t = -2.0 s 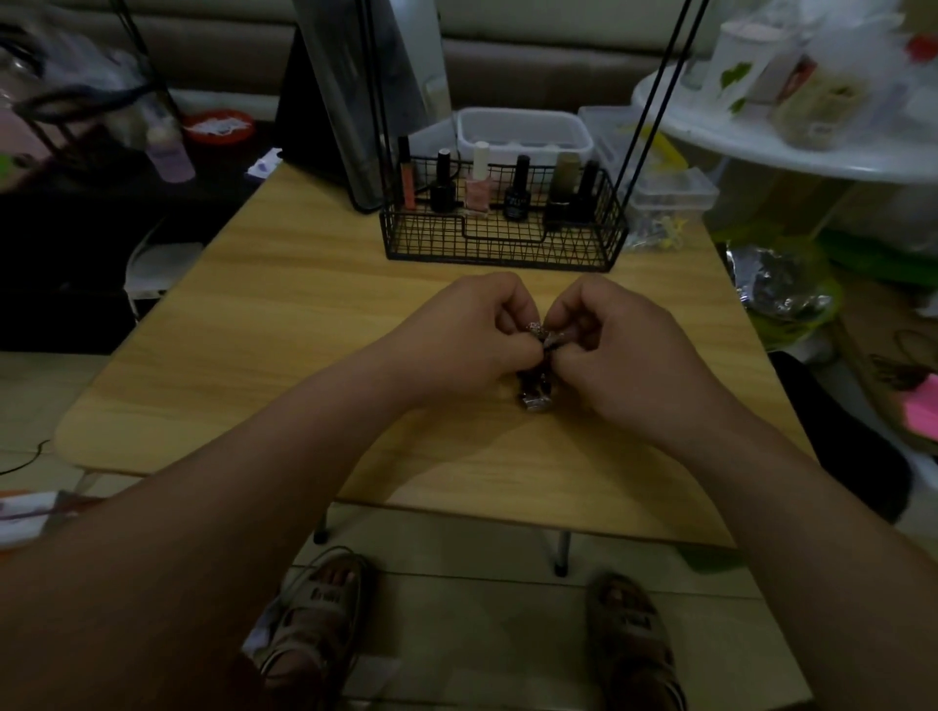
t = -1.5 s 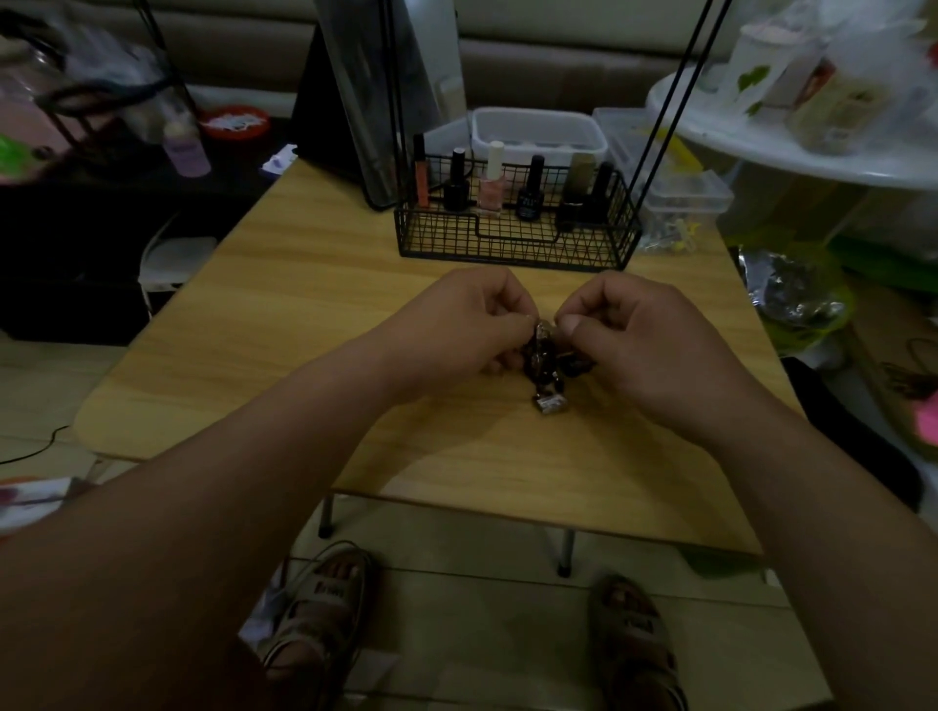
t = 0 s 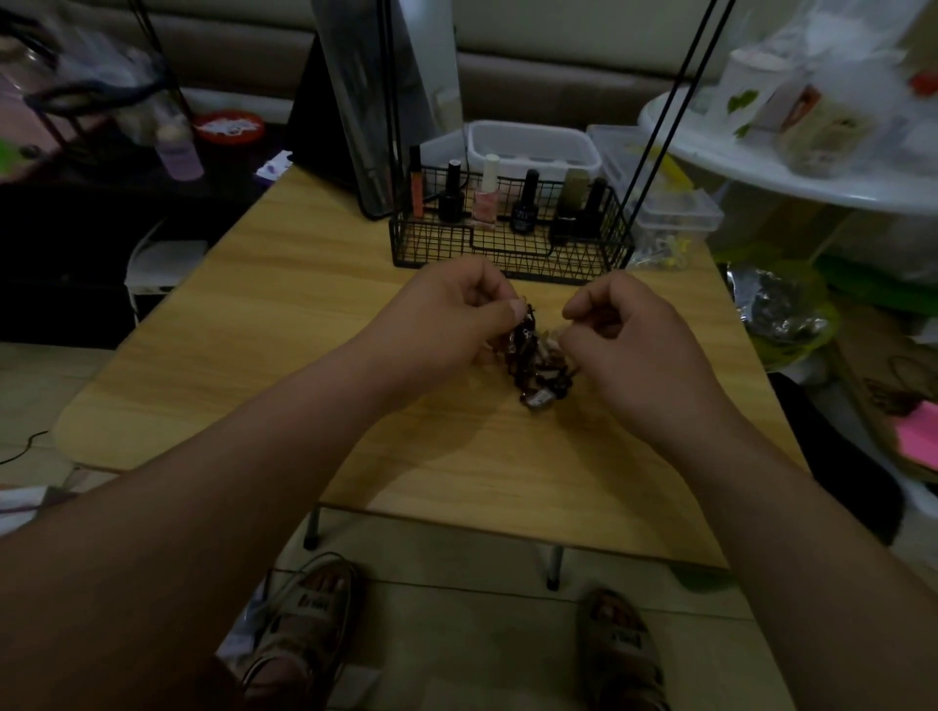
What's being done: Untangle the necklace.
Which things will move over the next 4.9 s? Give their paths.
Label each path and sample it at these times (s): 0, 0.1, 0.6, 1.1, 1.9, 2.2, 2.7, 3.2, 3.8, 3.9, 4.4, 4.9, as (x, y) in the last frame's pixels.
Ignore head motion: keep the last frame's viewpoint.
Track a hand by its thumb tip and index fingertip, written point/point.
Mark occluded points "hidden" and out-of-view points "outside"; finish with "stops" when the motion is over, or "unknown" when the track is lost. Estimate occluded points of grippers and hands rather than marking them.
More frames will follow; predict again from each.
tangled bunch of necklaces: (535, 361) (535, 364) (531, 374) (527, 362) (539, 380) (529, 386) (544, 376) (540, 378) (540, 360) (540, 363) (535, 380) (519, 364)
left hand: (519, 305)/(512, 311) (521, 314)/(511, 317) (534, 309)/(540, 287) (498, 286)/(512, 279) (520, 304)/(520, 321) (523, 275)/(525, 279) (531, 354)/(532, 351) (529, 333)/(530, 340) (520, 330)/(507, 333) (526, 341)/(513, 336) (532, 332)/(527, 332) (514, 295)/(517, 296)
right hand: (558, 322)/(567, 312) (540, 321)/(550, 315) (528, 344)/(529, 347) (585, 299)/(574, 309) (551, 300)/(551, 312) (526, 353)/(525, 358) (558, 323)/(546, 320) (548, 329)/(553, 325) (586, 312)/(573, 316) (587, 305)/(573, 311) (559, 330)/(548, 324) (531, 333)/(531, 338)

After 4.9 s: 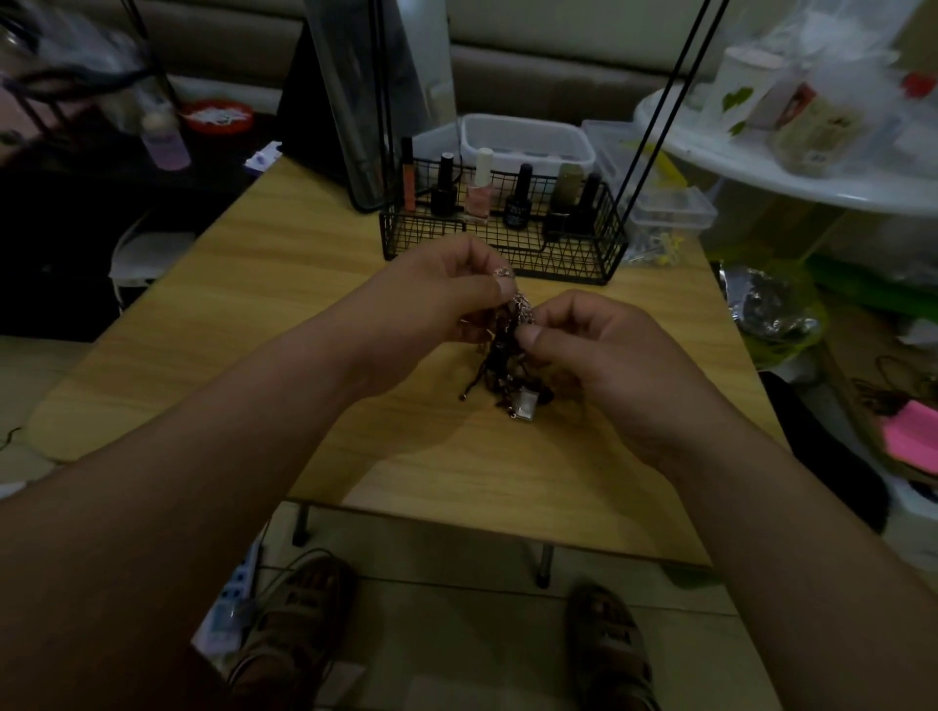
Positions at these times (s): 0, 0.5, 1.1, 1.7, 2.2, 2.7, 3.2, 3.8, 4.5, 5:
tangled bunch of necklaces: (510, 361) (510, 378) (469, 374) (485, 380) (519, 377) (528, 384) (527, 402) (537, 364) stops
left hand: (505, 290)/(509, 292) (513, 320)/(516, 327) (486, 312)/(504, 311) (502, 309)/(526, 302) (502, 330)/(515, 313) (496, 280)/(500, 310) (499, 261)/(531, 250) (511, 321)/(528, 306) (516, 333)/(523, 316) (521, 312)/(514, 317)
right hand: (522, 329)/(522, 335) (559, 308)/(555, 307) (582, 294)/(580, 285) (508, 326)/(501, 339) (551, 310)/(543, 312) (554, 303)/(555, 309) (514, 331)/(487, 351) (542, 347)/(537, 323) (547, 336)/(546, 316) (555, 313)/(557, 315)

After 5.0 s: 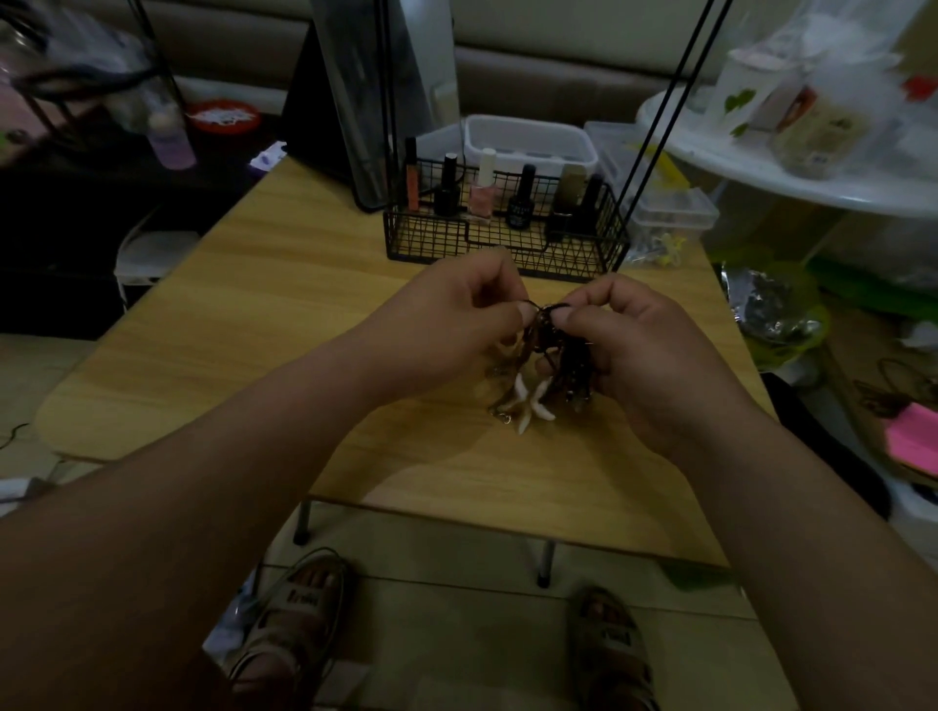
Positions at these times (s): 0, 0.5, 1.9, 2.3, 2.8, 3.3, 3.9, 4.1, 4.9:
tangled bunch of necklaces: (542, 362) (544, 363) (507, 354) (505, 362) (519, 359) (517, 361) (512, 366) (508, 368) (509, 354)
left hand: (524, 310)/(517, 315) (513, 311)/(520, 313) (515, 308)/(508, 315) (516, 315)/(514, 326) (522, 324)/(517, 327) (515, 303)/(515, 310) (535, 320)/(542, 314) (532, 310)/(528, 321) (508, 295)/(521, 304)
right hand: (557, 312)/(559, 314) (568, 296)/(559, 313) (536, 318)/(539, 320) (535, 326)/(521, 341) (558, 307)/(541, 324) (544, 317)/(538, 325) (544, 310)/(539, 319) (537, 307)/(533, 317) (542, 314)/(547, 320)

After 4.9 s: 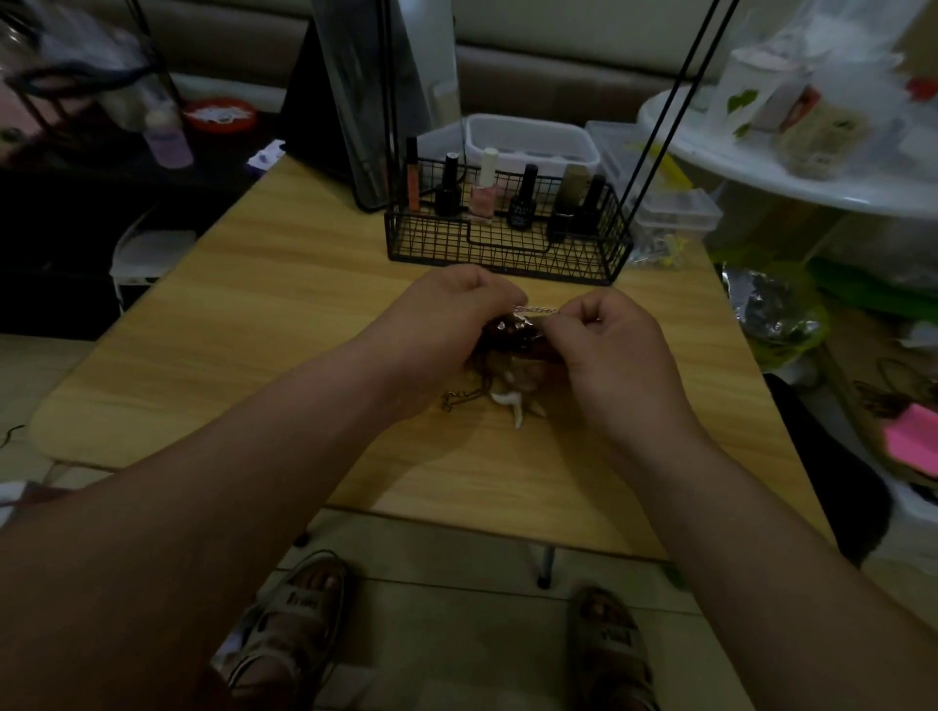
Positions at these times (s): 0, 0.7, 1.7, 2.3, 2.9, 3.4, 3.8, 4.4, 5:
tangled bunch of necklaces: (513, 356) (512, 349) (512, 341) (569, 344) (528, 342) (577, 359) (568, 376) (546, 365) (561, 372)
left hand: (512, 297)/(525, 306) (489, 303)/(515, 306) (501, 293)/(514, 254) (533, 322)/(526, 320) (521, 308)/(539, 275) (514, 302)/(493, 309) (543, 350)/(553, 328) (529, 296)/(520, 324) (562, 343)/(562, 316)
right hand: (546, 316)/(552, 322) (537, 319)/(547, 322) (537, 319)/(537, 316) (579, 296)/(570, 302) (553, 318)/(549, 322) (597, 288)/(573, 320) (568, 293)/(540, 330) (536, 321)/(546, 322) (588, 295)/(570, 315)

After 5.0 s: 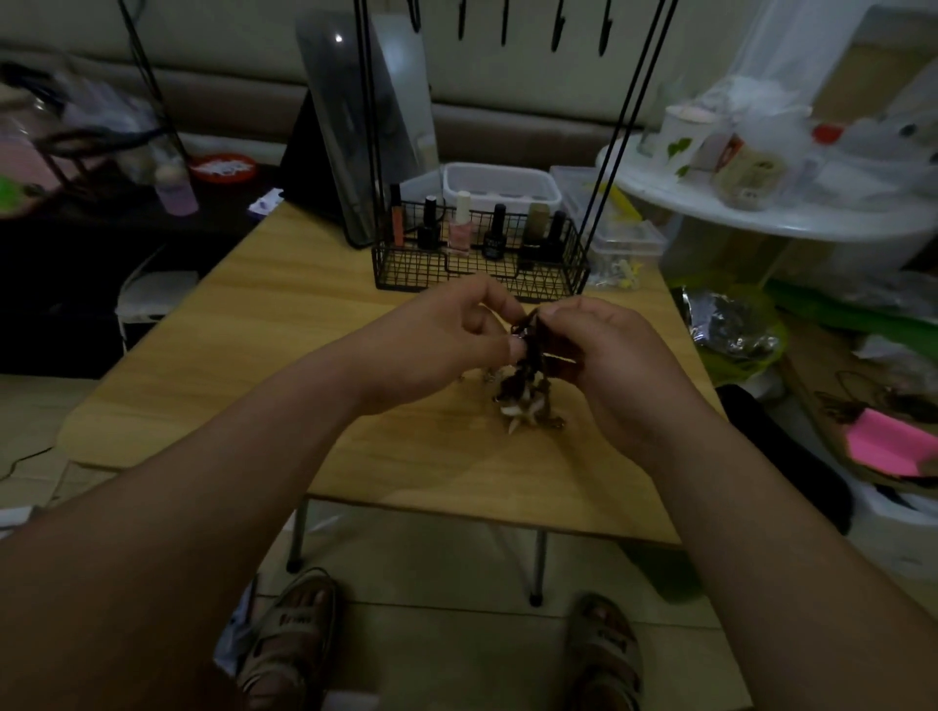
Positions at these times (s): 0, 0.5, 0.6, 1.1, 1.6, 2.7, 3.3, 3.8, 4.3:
tangled bunch of necklaces: (523, 374) (521, 356) (514, 345) (513, 362) (525, 370) (490, 365) (522, 371) (532, 362) (531, 359)
left hand: (521, 348)/(521, 326) (479, 261)/(487, 279) (459, 245)/(474, 253) (478, 298)/(471, 294) (515, 342)/(512, 322) (494, 318)/(494, 326) (494, 308)/(492, 317) (495, 306)/(495, 319) (501, 318)/(502, 306)
right hand: (543, 309)/(529, 326) (527, 292)/(518, 307) (528, 307)/(529, 305) (533, 308)/(547, 291) (532, 303)/(537, 293) (498, 323)/(504, 315) (516, 321)/(506, 321) (525, 325)/(521, 317) (530, 318)/(526, 315)

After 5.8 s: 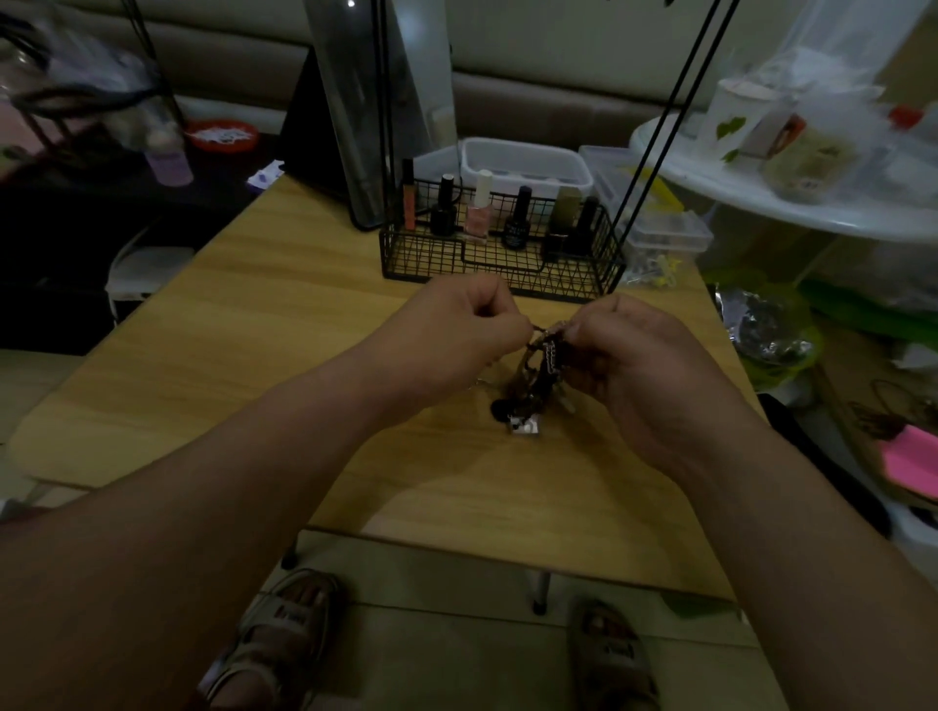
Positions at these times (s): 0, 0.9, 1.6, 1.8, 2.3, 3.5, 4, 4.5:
tangled bunch of necklaces: (531, 381) (532, 406) (528, 410) (531, 404) (546, 401) (532, 379) (542, 394) (558, 402)
left hand: (525, 329)/(516, 340) (512, 342)/(523, 325) (504, 347)/(531, 353) (515, 352)/(529, 355) (534, 364)/(543, 355) (513, 369)/(540, 334) (526, 382)/(551, 357) (554, 380)/(554, 372)
right hand: (566, 335)/(567, 328) (539, 382)/(563, 404) (624, 260)/(589, 275) (649, 255)/(616, 275) (607, 226)/(570, 257) (556, 366)/(539, 349) (593, 326)/(579, 315) (602, 323)/(590, 304)

